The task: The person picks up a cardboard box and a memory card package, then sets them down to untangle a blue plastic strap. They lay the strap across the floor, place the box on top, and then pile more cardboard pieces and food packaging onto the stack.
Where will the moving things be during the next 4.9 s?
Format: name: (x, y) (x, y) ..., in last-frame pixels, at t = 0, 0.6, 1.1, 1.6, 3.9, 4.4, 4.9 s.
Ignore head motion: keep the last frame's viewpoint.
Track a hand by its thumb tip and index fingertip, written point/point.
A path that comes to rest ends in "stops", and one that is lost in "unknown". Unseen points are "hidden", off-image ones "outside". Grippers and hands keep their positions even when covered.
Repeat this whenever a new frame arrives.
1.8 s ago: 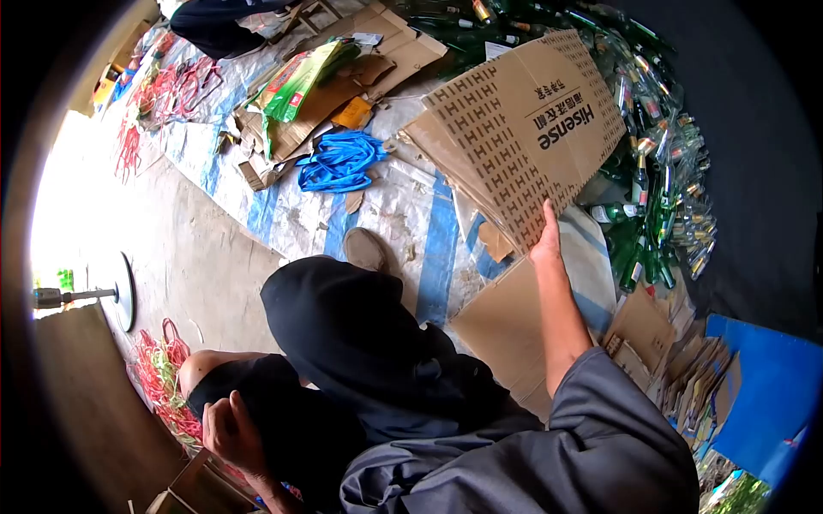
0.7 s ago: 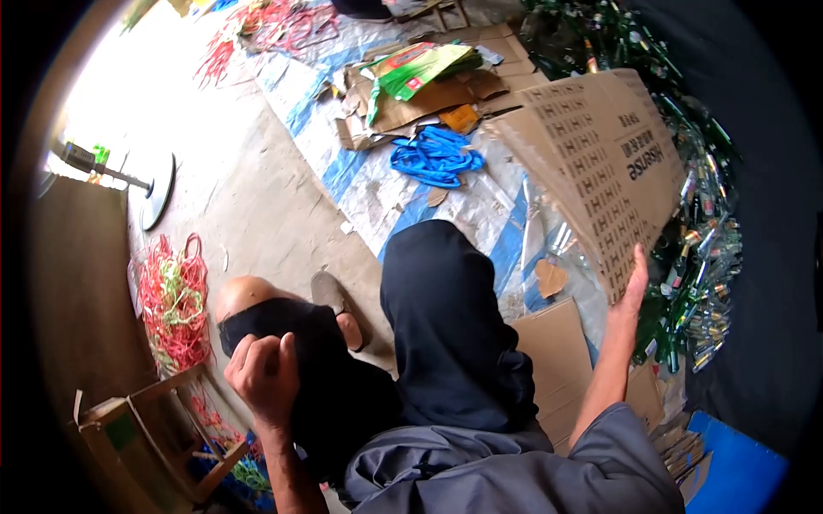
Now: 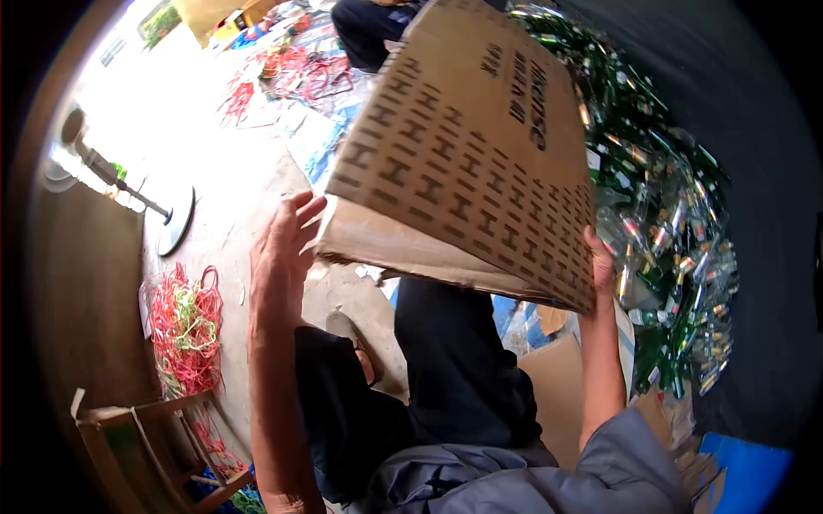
flattened Hisense cardboard box: (476, 154) (564, 181) (607, 218) (552, 187) (486, 175) stops
left hand: (282, 203)/(308, 197) (295, 284)/(294, 270) (308, 309)/(306, 296) (353, 318)/(353, 304) unknown
right hand: (592, 227)/(562, 213) (621, 245)/(609, 236) (640, 276)/(633, 270) (604, 250)/(598, 242) unknown

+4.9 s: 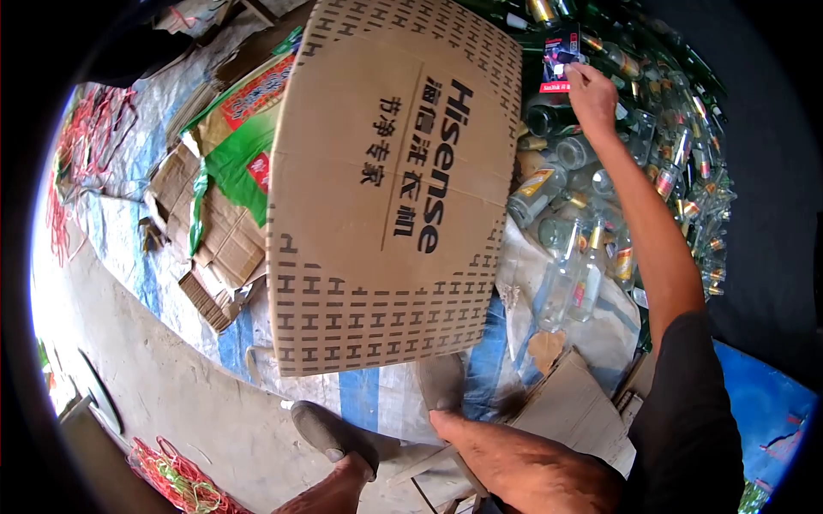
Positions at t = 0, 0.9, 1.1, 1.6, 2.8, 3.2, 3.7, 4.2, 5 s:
flattened Hisense cardboard box: (396, 186) (384, 200) (374, 217) (375, 256) (371, 240) (388, 223) (350, 274) (355, 270) (315, 330)
SanDisk memory card package: hidden (208, 335) (189, 322) (356, 246) hidden hidden hidden hidden hidden
blue plastic strap: (285, 275) (285, 275) (285, 275) (285, 275) (285, 275) (285, 275) (285, 275) (285, 275) (322, 307)

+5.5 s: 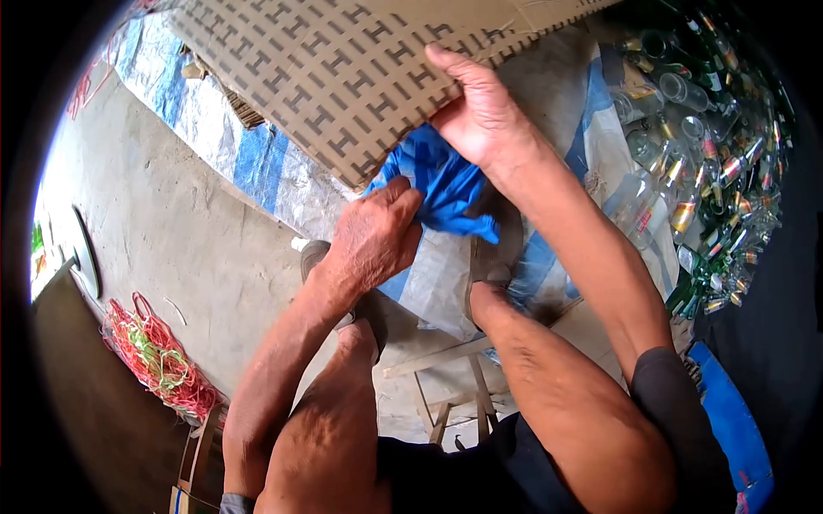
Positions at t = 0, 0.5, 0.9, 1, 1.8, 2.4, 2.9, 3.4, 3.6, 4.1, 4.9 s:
flattened Hisense cardboard box: (354, 58) outside stops
blue plastic strap: (435, 184) (480, 283) (440, 313) (446, 335) outside outside outside outside outside outside outside
left hand: (407, 229)/(412, 209) (434, 334)/(452, 318) (339, 403)/(349, 365) (309, 439)/(323, 391) unknown
right hand: (436, 47)/(422, 35) (429, 118)/(412, 135) (585, 293)/(503, 321) (620, 353)/(535, 362) unknown

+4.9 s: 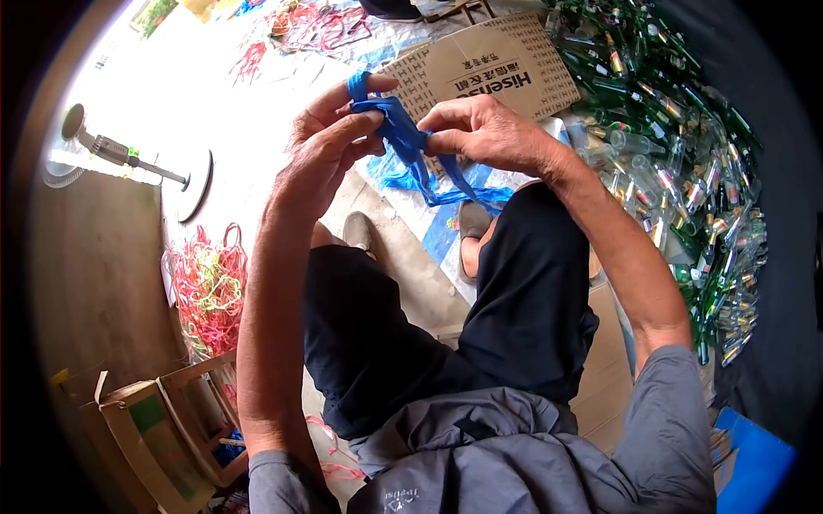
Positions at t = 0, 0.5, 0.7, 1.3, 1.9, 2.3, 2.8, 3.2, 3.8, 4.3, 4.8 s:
blue plastic strap: (405, 141) (413, 146) (413, 149) (421, 158) (434, 178) (431, 185) (432, 183) (443, 184) (446, 188) (438, 193) (433, 195)
left hand: (379, 111)/(389, 83) (349, 126)/(359, 102) (350, 136)/(358, 119) (352, 143)/(366, 140) (383, 163)/(381, 183) (362, 152)/(358, 155) (369, 178)/(372, 185) (421, 181)/(423, 174) (428, 177)/(421, 160) (416, 180)/(419, 170) (410, 176)/(415, 171)
right hand: (428, 145)/(417, 134) (456, 112)/(445, 111) (464, 105)/(454, 104) (472, 107)/(461, 102) (476, 114)/(467, 112) (477, 122)/(468, 121) (471, 118)/(462, 115) (458, 141)/(450, 143) (461, 154)/(442, 161) (456, 173)/(437, 168) (446, 169)/(439, 164)

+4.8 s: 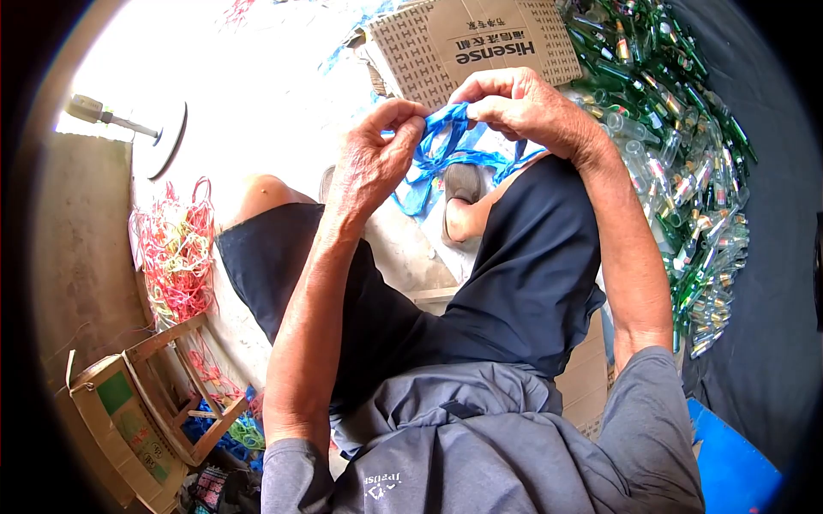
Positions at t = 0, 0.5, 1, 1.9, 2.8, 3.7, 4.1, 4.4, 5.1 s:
blue plastic strap: (444, 141) (443, 145) (444, 149) (440, 150) (443, 156) (399, 117) (355, 121) (331, 118) (145, 200)
left hand: (420, 118)/(424, 114) (425, 112)/(427, 124) (432, 121)/(438, 145) (427, 123)/(429, 136) (423, 114)/(421, 126) (277, 17)/(281, 19) (140, 39)/(153, 23) (96, 105)/(96, 96) (58, 195)/(61, 191)
right hand: (466, 114)/(454, 109) (471, 121)/(453, 114) (457, 119)/(445, 114) (453, 118)/(446, 114) (440, 104)/(442, 100) (447, 102)/(463, 127) (521, 73)/(526, 89) (547, 57)/(550, 76) (502, 61)/(516, 77)

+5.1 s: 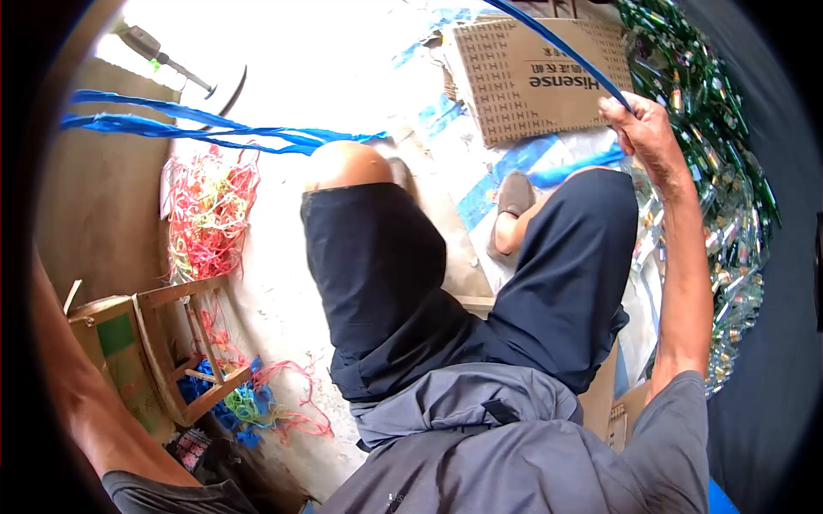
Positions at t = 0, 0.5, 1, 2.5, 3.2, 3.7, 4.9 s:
blue plastic strap: (231, 131) (245, 97) (338, 147) (342, 165) (350, 170) (349, 170) (338, 174)
right hand: (603, 103)/(609, 118) (577, 154)/(583, 162) (576, 181)/(580, 188) (359, 166)/(357, 172) (366, 168)/(373, 178) (366, 174)/(369, 182) (399, 91)/(397, 93)

